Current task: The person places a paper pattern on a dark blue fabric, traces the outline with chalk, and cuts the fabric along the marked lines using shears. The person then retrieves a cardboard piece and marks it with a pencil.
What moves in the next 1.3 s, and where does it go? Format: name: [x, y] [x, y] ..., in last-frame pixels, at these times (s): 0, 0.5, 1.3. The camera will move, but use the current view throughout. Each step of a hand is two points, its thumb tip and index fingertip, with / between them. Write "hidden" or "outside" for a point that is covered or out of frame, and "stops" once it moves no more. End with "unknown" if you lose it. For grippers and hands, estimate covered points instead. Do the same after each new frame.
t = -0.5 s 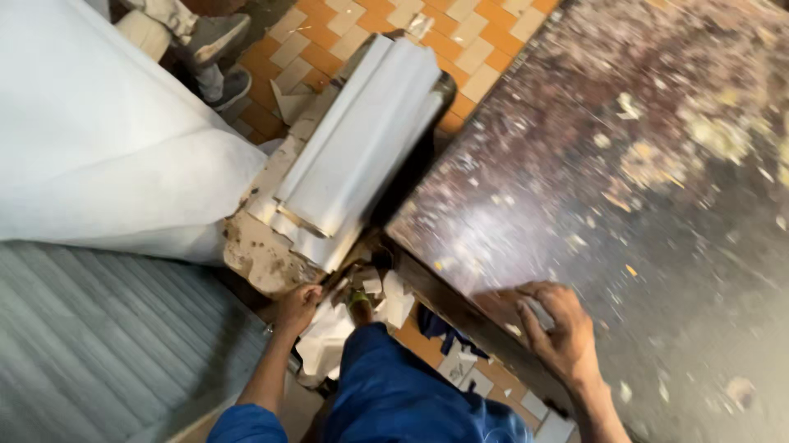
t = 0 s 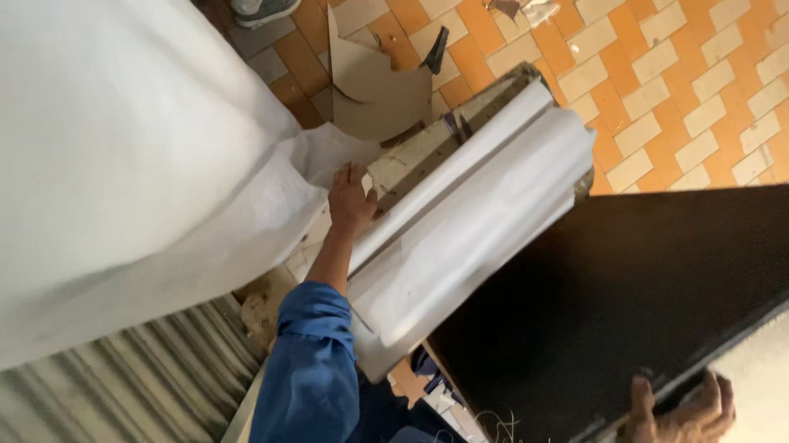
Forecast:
left hand: [371, 193]/[353, 167] [392, 170]/[382, 168] [367, 148]/[373, 142]
right hand: [625, 364]/[702, 363] [605, 298]/[680, 288] [417, 221]/[428, 186]

